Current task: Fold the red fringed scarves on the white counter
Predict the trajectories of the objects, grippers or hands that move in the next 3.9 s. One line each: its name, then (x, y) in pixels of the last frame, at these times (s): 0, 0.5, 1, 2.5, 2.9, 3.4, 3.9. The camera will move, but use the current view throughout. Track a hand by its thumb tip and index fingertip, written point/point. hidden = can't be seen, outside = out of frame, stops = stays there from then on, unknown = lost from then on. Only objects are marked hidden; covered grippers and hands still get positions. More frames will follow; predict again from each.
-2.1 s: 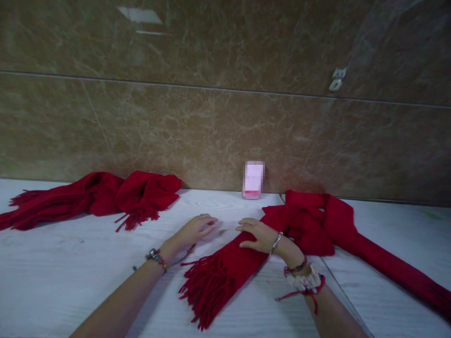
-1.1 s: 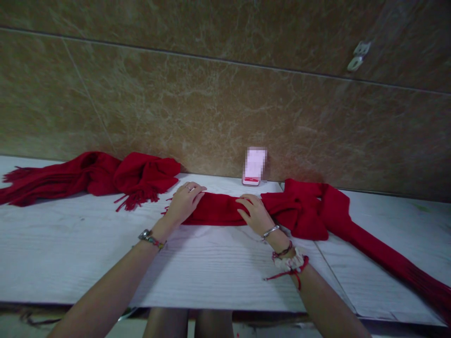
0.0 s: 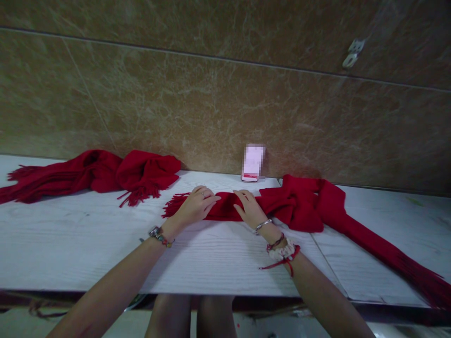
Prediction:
left hand: (215, 201)/(221, 201) (215, 200)/(221, 190) (218, 210)/(223, 201) (212, 201)/(214, 202) (214, 214)/(214, 210) (192, 185)/(193, 189) (173, 185)/(173, 185)
right hand: (236, 205)/(230, 192) (235, 206)/(230, 206) (235, 206)/(232, 208) (232, 210)/(232, 214) (234, 206)/(232, 210) (232, 214)/(233, 220) (247, 199)/(244, 204)

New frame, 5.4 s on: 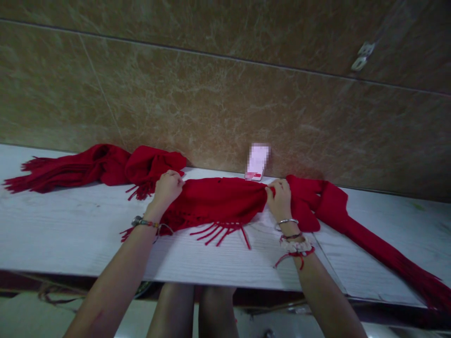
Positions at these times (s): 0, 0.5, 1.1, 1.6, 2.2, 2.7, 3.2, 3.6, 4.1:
red fringed scarf: (227, 201) (227, 202) (228, 210) (229, 210) (231, 215) (233, 217) (229, 203) (221, 220) (222, 219)
left hand: (181, 180)/(180, 185) (193, 186)/(195, 183) (208, 191)/(210, 186) (203, 188)/(208, 186) (211, 186)/(211, 189) (224, 209)/(229, 208) (177, 164)/(175, 163) (209, 194)/(209, 193) (214, 202)/(211, 193)
right hand: (267, 187)/(265, 189) (254, 192)/(250, 190) (253, 194)/(251, 195) (256, 191)/(255, 193) (263, 188)/(264, 194) (248, 198)/(249, 198) (293, 181)/(289, 184) (259, 191)/(256, 194) (251, 196)/(250, 200)

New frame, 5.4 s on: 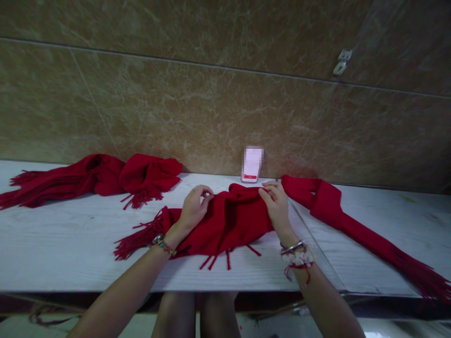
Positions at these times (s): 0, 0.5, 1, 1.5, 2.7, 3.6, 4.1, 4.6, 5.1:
left hand: (211, 196)/(211, 196) (209, 196)/(211, 195) (213, 201)/(213, 195) (193, 189)/(201, 190) (208, 197)/(211, 192) (196, 188)/(197, 191) (201, 191)/(202, 191) (201, 189)/(204, 189) (213, 201)/(213, 191)
right hand: (261, 190)/(261, 193) (271, 186)/(270, 191) (248, 199)/(248, 201) (277, 186)/(272, 197) (242, 203)/(241, 204) (265, 190)/(265, 184) (258, 192)/(255, 194) (253, 197)/(249, 195) (242, 202)/(239, 203)

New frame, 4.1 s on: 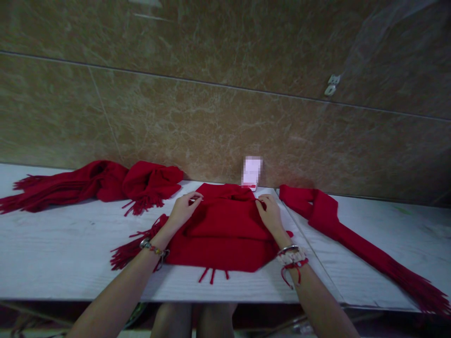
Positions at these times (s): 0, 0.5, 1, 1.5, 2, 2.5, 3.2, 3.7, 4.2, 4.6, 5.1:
left hand: (202, 198)/(203, 199) (203, 197)/(205, 197) (213, 208)/(214, 199) (182, 186)/(181, 178) (207, 202)/(207, 198) (204, 200)/(204, 197) (207, 207)/(207, 200) (191, 191)/(189, 194) (201, 211)/(203, 205) (206, 200)/(207, 198) (222, 196)/(221, 197)
right hand: (257, 201)/(254, 203) (252, 206)/(249, 204) (242, 211)/(239, 212) (301, 194)/(298, 198) (264, 198)/(265, 190) (253, 205)/(252, 208) (258, 198)/(257, 204) (289, 194)/(287, 203) (262, 199)/(262, 193) (258, 190)/(256, 187) (251, 188)/(251, 190)

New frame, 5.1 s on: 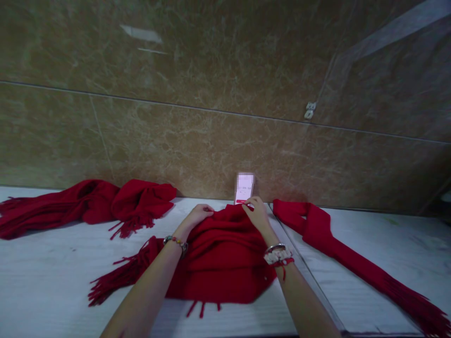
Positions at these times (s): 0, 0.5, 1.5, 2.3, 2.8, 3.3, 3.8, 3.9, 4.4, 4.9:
left hand: (214, 214)/(214, 214) (201, 203)/(200, 203) (201, 221)/(203, 220) unknown
right hand: (244, 205)/(243, 207) (267, 205)/(266, 207) (251, 229)/(253, 232) (265, 203)/(264, 207) (281, 201)/(278, 205) (275, 202)/(273, 210) (243, 223)/(240, 223) (242, 224)/(240, 224) (248, 218)/(246, 220) (283, 202)/(278, 206)

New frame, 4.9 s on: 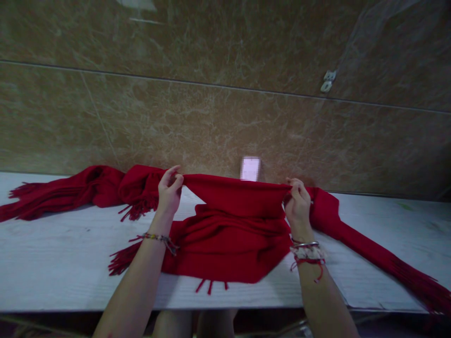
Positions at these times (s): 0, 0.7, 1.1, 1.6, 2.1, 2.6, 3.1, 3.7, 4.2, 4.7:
red fringed scarf: (228, 229) (225, 241) (226, 228) (224, 238) (226, 229) (223, 236) (225, 226) (227, 236) (224, 232) (226, 221)
left hand: (186, 177)/(184, 169) (220, 201)/(221, 193) (201, 182)/(200, 176) (222, 200)/(222, 192) (208, 187)/(208, 182) (223, 205)/(223, 195) (199, 180)/(198, 177) (227, 209)/(231, 199) (214, 196)/(218, 191) (195, 183)/(200, 182)
right hand: (291, 184)/(285, 190) (247, 203)/(246, 204) (271, 187)/(269, 192) (249, 204)/(249, 204) (271, 187)/(270, 190) (247, 207)/(246, 205) (274, 186)/(272, 189) (257, 197)/(256, 204) (254, 211)/(248, 212) (280, 187)/(275, 190)

